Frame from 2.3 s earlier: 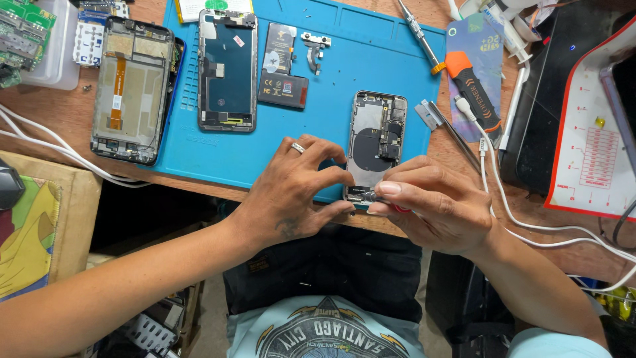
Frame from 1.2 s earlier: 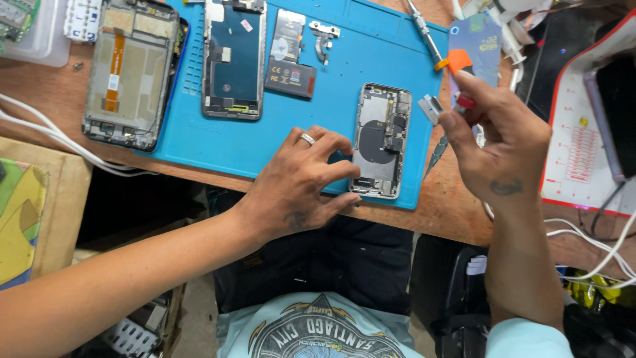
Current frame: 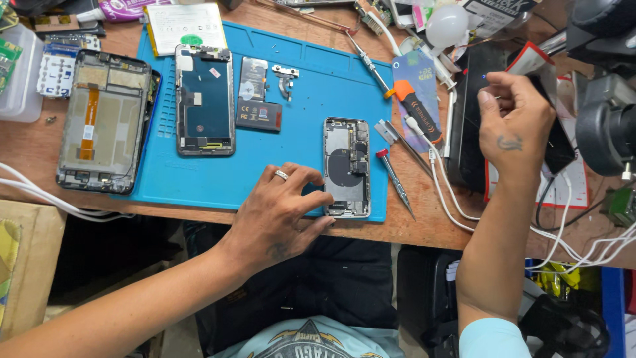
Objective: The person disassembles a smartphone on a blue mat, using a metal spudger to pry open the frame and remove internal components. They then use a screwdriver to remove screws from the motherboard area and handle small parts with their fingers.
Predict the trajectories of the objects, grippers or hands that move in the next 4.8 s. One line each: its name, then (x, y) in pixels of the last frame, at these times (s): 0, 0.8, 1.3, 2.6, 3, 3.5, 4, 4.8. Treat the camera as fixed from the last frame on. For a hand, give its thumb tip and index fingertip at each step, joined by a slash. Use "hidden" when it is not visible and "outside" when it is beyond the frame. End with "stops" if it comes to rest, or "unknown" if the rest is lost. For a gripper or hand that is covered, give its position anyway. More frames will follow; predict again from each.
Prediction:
open phone chassis with black charging coil: (347, 167) (352, 174) (358, 176) (372, 179) stops
left hand: (327, 223)/(323, 205) (333, 227)/(331, 207) (340, 228)/(337, 206) (347, 230)/(354, 207) (345, 233)/(350, 210) stops
right hand: (483, 94)/(491, 75) (429, 102)/(431, 87) (374, 168)/(368, 154) (424, 193)/(433, 197) (474, 80)/(493, 57) outside outside outside

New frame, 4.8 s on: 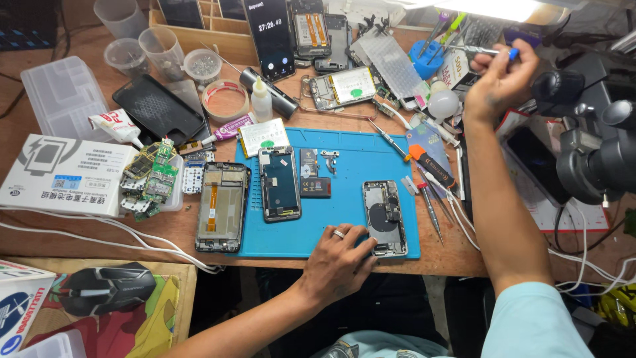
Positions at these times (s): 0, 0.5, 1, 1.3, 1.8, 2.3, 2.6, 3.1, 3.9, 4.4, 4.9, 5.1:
blue-capped screwdriver: (483, 51) (408, 150) (403, 158) (418, 205) (409, 226) (401, 229) (401, 230) (400, 231) (397, 233) (401, 236) (392, 237) (400, 229)
left hand: (373, 262)/(371, 244) (374, 258)/(370, 239) (372, 255)/(368, 231) (370, 251)/(364, 224) (368, 250)/(363, 225) (368, 251)/(362, 225) (368, 250)/(362, 226) stops
right hand: (507, 47)/(519, 37) (411, 147)/(419, 136) (391, 162)/(413, 132) (409, 213)/(451, 185) (397, 237)/(420, 212) (392, 238)/(411, 216) (392, 239)/(411, 219) (389, 242)/(407, 220) (391, 243)/(398, 225) (399, 247)/(398, 229) (388, 253)/(398, 231) (398, 237)/(399, 218)

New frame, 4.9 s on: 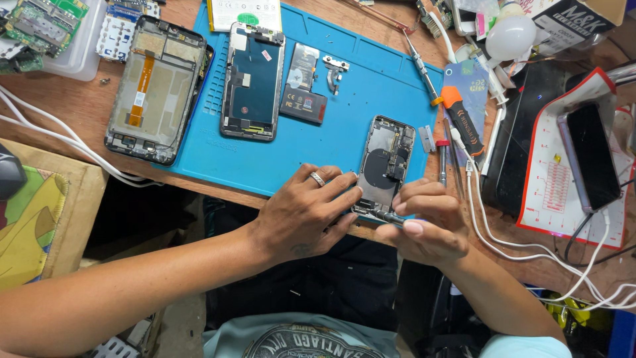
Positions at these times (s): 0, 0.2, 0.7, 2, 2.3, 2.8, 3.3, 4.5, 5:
blue-capped screwdriver: (392, 219) (406, 212) (393, 208) (459, 179) (481, 180) (492, 188) (468, 187) (421, 210) (418, 211)
left hand: (351, 217)/(355, 191) (352, 217)/(355, 193) (351, 217)/(355, 193) (352, 148)/(353, 143) (361, 127)/(361, 123) (356, 128)/(365, 122) (364, 212)/(371, 180) (356, 217)/(353, 195) (354, 215)/(352, 194)
right hand: (377, 233)/(407, 218) (396, 218)/(414, 201) (378, 224)/(405, 203) (447, 181)/(527, 164) (464, 181)/(546, 164) (471, 189)/(552, 173) (449, 187)/(523, 171) (400, 212)/(439, 195) (396, 211)/(436, 198)

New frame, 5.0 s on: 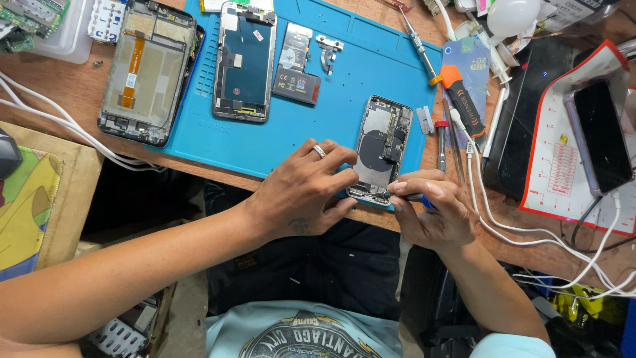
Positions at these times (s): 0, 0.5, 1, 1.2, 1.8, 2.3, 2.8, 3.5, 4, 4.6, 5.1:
blue-capped screwdriver: (413, 198) (407, 196) (397, 202) (409, 205) (398, 206) (400, 205) (408, 194) (412, 197) (420, 193) (440, 191) (477, 194)
left hand: (350, 204)/(348, 182) (349, 204)/(347, 181) (349, 203)/(347, 180) (349, 204)/(347, 181) (349, 204)/(346, 181) (349, 203)/(347, 181) (349, 203)/(347, 182) (357, 205)/(353, 187) (354, 191)/(348, 186) (361, 109)/(361, 108) (365, 106)/(360, 105)
right hand: (392, 199)/(431, 184) (389, 203)/(407, 180) (387, 213)/(409, 194) (389, 208)/(415, 194) (391, 213)/(410, 198) (382, 213)/(413, 198) (390, 197)/(426, 181) (401, 201)/(447, 185) (413, 196)/(468, 180) (419, 194)/(481, 176) (470, 196)/(557, 191)

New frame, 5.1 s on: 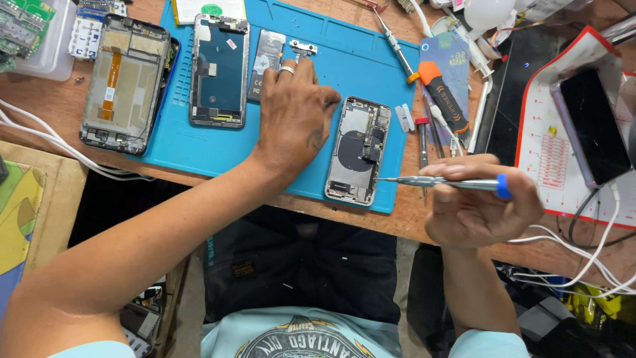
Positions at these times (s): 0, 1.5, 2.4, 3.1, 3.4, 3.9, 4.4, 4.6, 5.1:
blue-capped screwdriver: (447, 183) (435, 140) (410, 135) (410, 134) (412, 135) (413, 133) (422, 119) stops
left hand: (339, 103)/(336, 102) (334, 194)/(330, 169) stops
right hand: (442, 185)/(522, 174) (428, 143)/(488, 118) (404, 144)/(442, 112) (405, 142)/(442, 109) (407, 142)/(444, 109) (407, 140)/(444, 108) (403, 126)/(462, 87) (405, 122)/(469, 82) (406, 121)/(468, 81)

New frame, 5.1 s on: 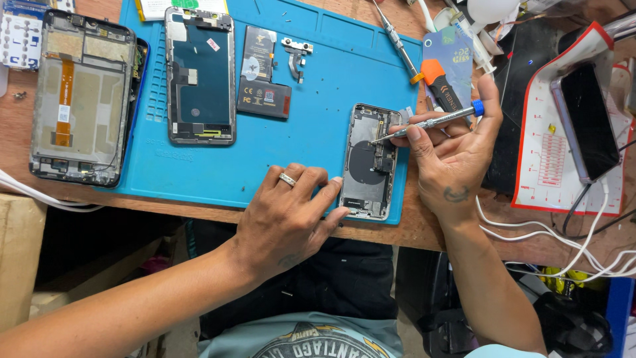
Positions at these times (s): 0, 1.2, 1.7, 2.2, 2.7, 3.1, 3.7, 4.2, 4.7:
blue-capped screwdriver: (431, 123) (431, 122) (431, 123) (432, 122) (432, 123) (433, 123) (463, 134) (439, 224) (424, 225)

